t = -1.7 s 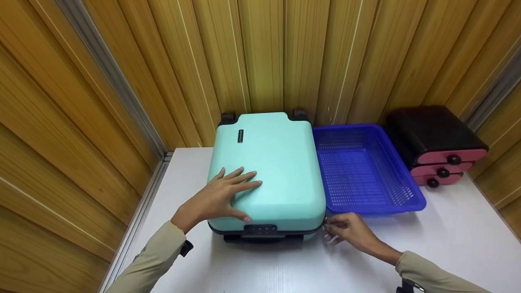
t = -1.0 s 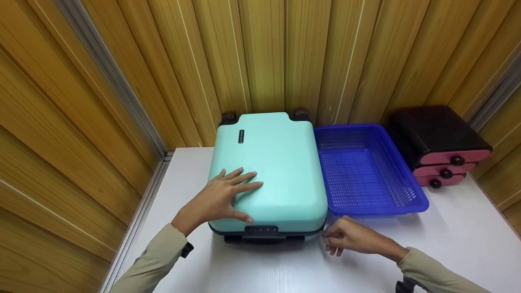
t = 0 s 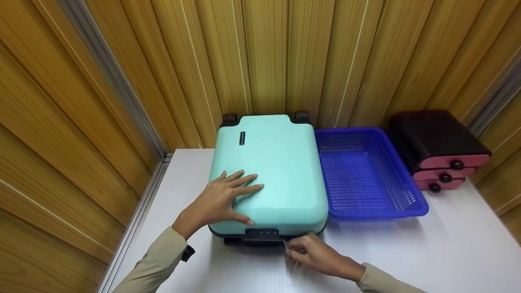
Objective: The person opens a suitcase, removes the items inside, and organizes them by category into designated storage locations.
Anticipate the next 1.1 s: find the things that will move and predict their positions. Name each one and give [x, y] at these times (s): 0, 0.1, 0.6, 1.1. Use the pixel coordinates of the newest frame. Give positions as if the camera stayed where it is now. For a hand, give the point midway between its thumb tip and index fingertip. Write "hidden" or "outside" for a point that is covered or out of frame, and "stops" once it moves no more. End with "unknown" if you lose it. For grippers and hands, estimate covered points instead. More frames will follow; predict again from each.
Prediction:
right hand: [291, 259] [287, 260] [279, 268] [305, 253]

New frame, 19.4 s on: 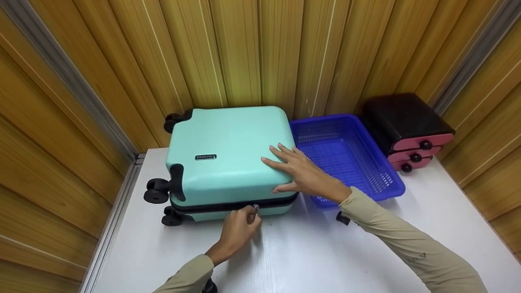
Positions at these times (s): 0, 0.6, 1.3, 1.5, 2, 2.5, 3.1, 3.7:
left hand: [261, 221] [262, 219] [247, 223] [235, 224] [200, 226] [185, 224] [162, 172] unknown

